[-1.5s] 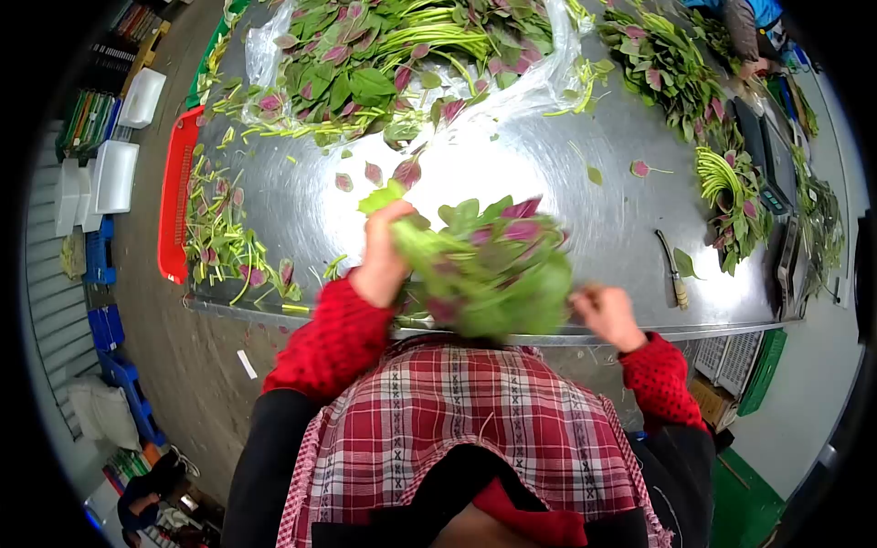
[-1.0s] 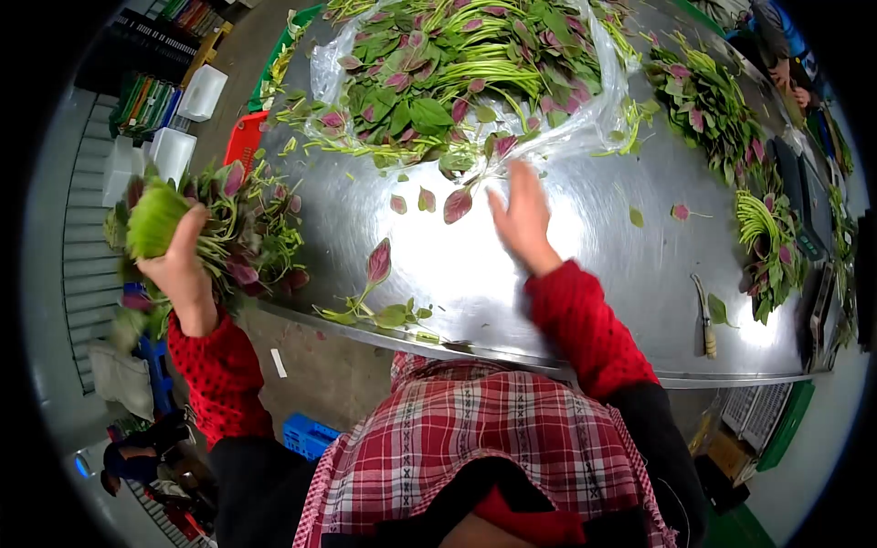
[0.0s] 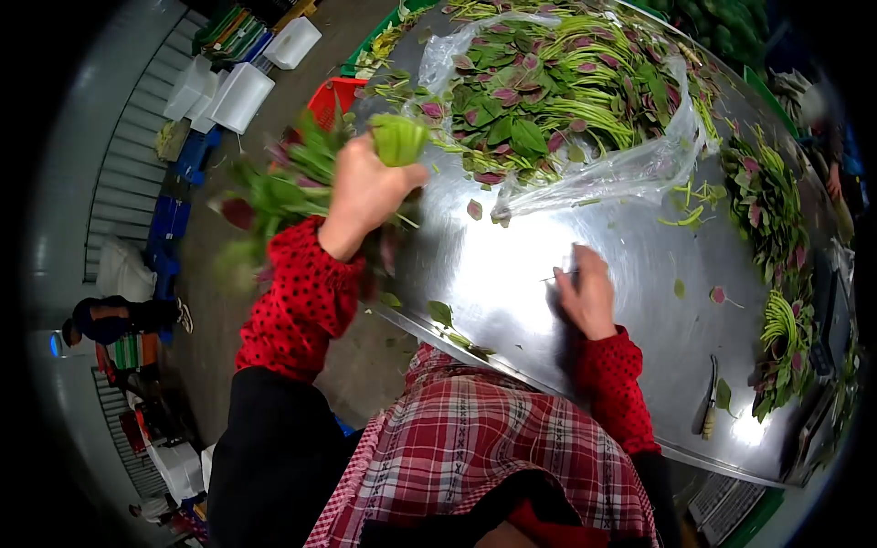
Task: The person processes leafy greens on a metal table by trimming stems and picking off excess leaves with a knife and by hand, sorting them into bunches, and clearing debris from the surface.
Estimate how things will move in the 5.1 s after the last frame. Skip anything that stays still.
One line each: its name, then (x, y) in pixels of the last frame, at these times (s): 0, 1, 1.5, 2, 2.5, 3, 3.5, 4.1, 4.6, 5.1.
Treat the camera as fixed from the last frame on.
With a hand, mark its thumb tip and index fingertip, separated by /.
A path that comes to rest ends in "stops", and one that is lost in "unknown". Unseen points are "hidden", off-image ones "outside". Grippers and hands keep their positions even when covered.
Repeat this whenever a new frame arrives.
bunch of green and purple amaranth: (318, 178) (541, 300) (545, 303) (543, 305) (536, 292) (478, 289) (465, 338) (445, 342) (438, 333) (458, 345)
left hand: (416, 168)/(410, 150) (548, 300)/(546, 288) (538, 316)/(543, 311) (533, 321)/(537, 316) (529, 316)/(537, 306) (444, 344)/(488, 300) (447, 390)/(471, 345) (434, 394)/(457, 339) (417, 395)/(437, 339) (430, 400)/(454, 344)
right hand: (552, 279)/(567, 252) (542, 318)/(541, 301) (546, 329)/(540, 320) (553, 318)/(543, 319) (544, 307)/(534, 299) (446, 323)/(439, 282) (627, 282)/(613, 279) (534, 301)/(530, 309) (617, 288)/(615, 290) (597, 300)/(586, 295)

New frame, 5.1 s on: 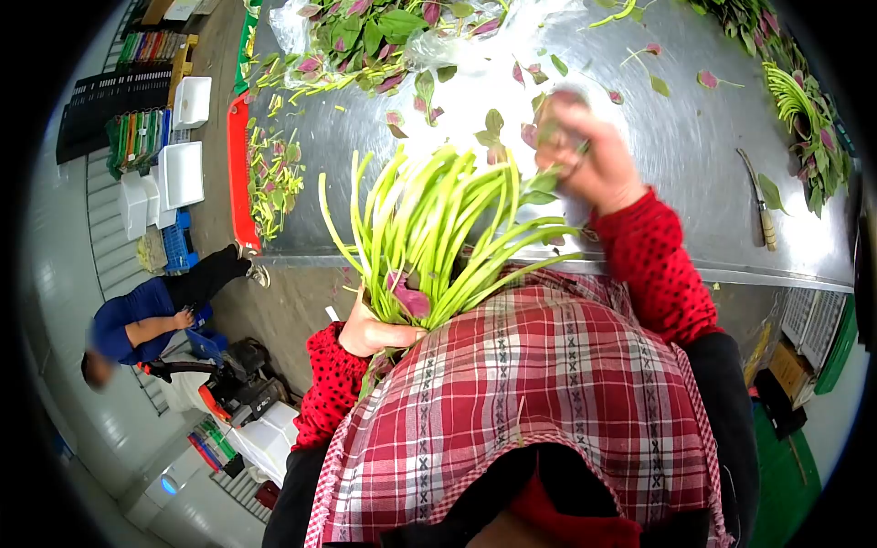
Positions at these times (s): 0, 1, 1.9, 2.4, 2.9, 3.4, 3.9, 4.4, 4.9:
bunch of green and purple amaranth: (422, 260) (413, 263) (431, 269) (422, 258) (423, 258) (431, 262) (457, 265) (438, 285) (440, 204)
left hand: (420, 335)/(423, 261) (428, 325)/(433, 260) (425, 338)/(439, 283) (422, 327)/(429, 266) (430, 330)/(439, 269) (421, 334)/(428, 260) (429, 338)/(456, 275) (431, 302)/(469, 254) (419, 280)/(399, 258)
right hand: (544, 127)/(530, 129) (437, 211)/(440, 191) (471, 167)/(459, 141) (517, 124)/(526, 128) (454, 235)/(468, 212) (547, 104)/(544, 85) (538, 108)/(533, 85) (529, 305)/(512, 289) (517, 271)/(496, 251)

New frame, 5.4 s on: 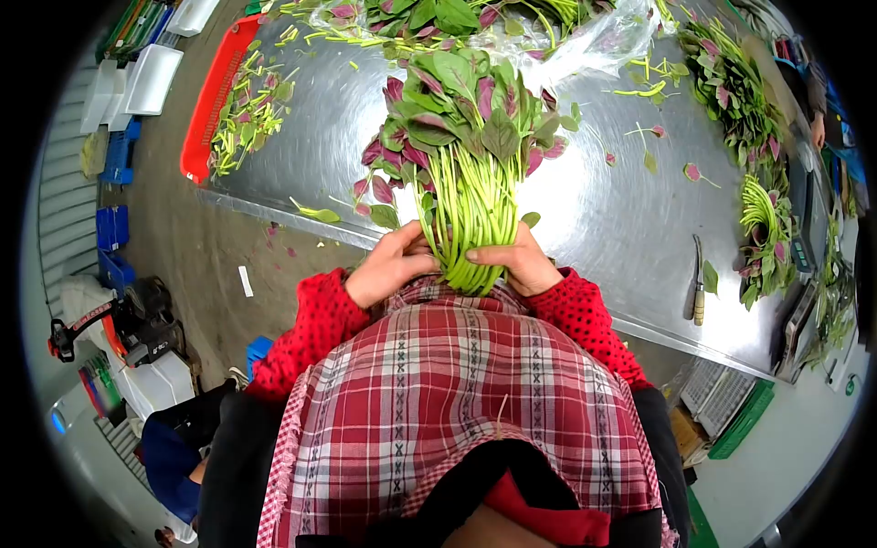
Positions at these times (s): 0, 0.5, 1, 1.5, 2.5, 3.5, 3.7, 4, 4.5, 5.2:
bunch of green and purple amaranth: (466, 162) (466, 162) (463, 166) (463, 162) (450, 122) outside (437, 88) (445, 109) (432, 125) (581, 12)
left hand: (432, 259)/(445, 226) (463, 232)/(470, 213) (469, 241)/(473, 221) (471, 243)/(475, 220) (452, 211)/(450, 188) (326, 32)/(327, 33) (424, 131)/(428, 125) (432, 162)/(440, 155) (421, 191)/(428, 182) (296, 106)/(295, 126)
right hand: (473, 255)/(460, 220) (470, 267)/(464, 232) (483, 266)/(471, 242) (483, 264)/(473, 238) (501, 215)/(500, 218) (529, 36)/(525, 44) (458, 138)/(451, 135) (442, 182)/(432, 164) (438, 215)/(428, 188) (565, 83)/(548, 84)

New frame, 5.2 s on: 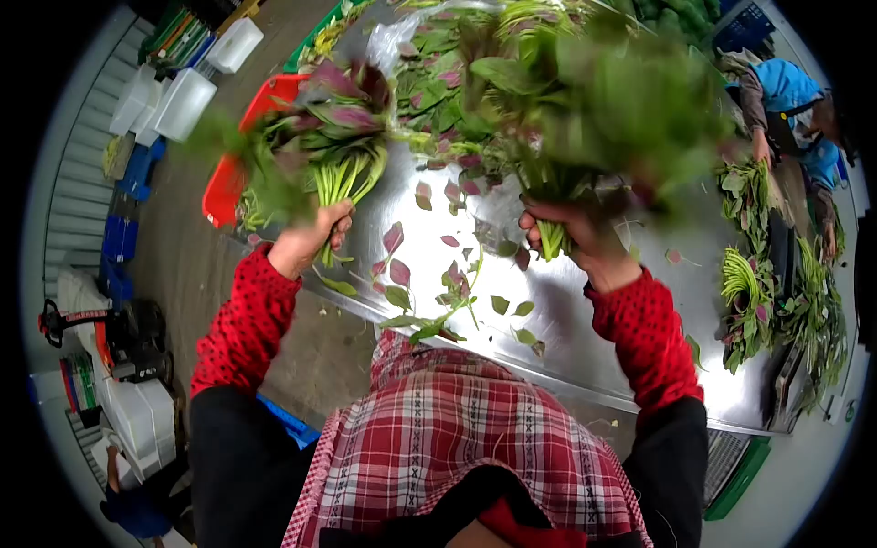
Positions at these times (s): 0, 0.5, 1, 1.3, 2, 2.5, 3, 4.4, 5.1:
bunch of green and purple amaranth: (575, 137) (605, 99) (617, 102) (589, 101) (486, 206) (485, 226) (480, 227) (508, 218) (781, 182)
left hand: (342, 192)/(339, 209) (364, 131)/(360, 142) (352, 120)/(350, 133) (343, 86)/(340, 106) (472, 264)/(477, 256) (477, 298)/(467, 291) (488, 321)/(484, 321) (441, 329)/(442, 327) (481, 304)/(478, 295)
right hand: (558, 200)/(545, 199) (571, 169)/(568, 167) (572, 166)/(569, 167) (585, 138)/(579, 141) (480, 280)/(475, 262) (461, 320)/(457, 300) (460, 322)/(457, 302) (479, 314)/(481, 294) (755, 211)/(758, 207)

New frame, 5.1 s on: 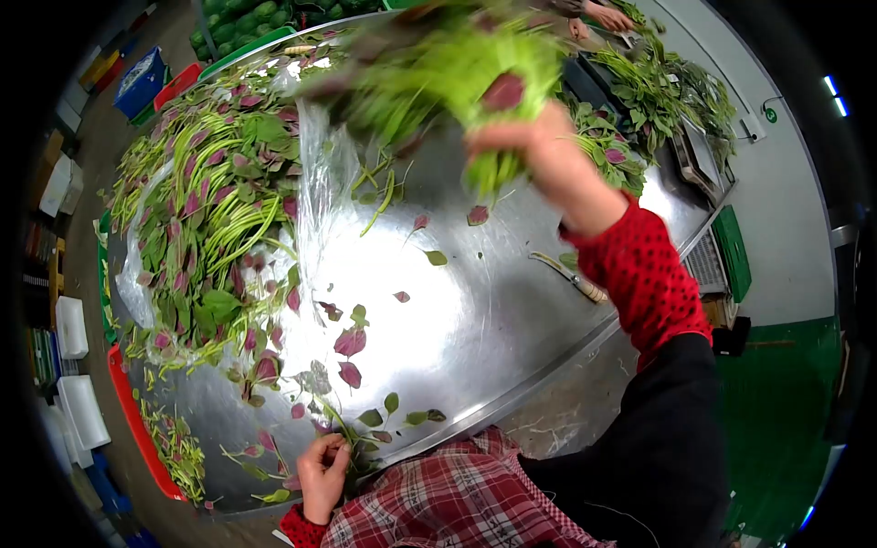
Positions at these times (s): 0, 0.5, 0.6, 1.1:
bunch of green and purple amaranth: (459, 82) (588, 153) (584, 154) (562, 165)
left hand: (347, 448)/(341, 442) (374, 388)/(370, 379) (391, 353)/(387, 333) (421, 301)/(404, 265)
right hand: (478, 138)/(481, 125) (568, 163)/(581, 170) (567, 162)/(578, 173) (441, 182)/(459, 165)

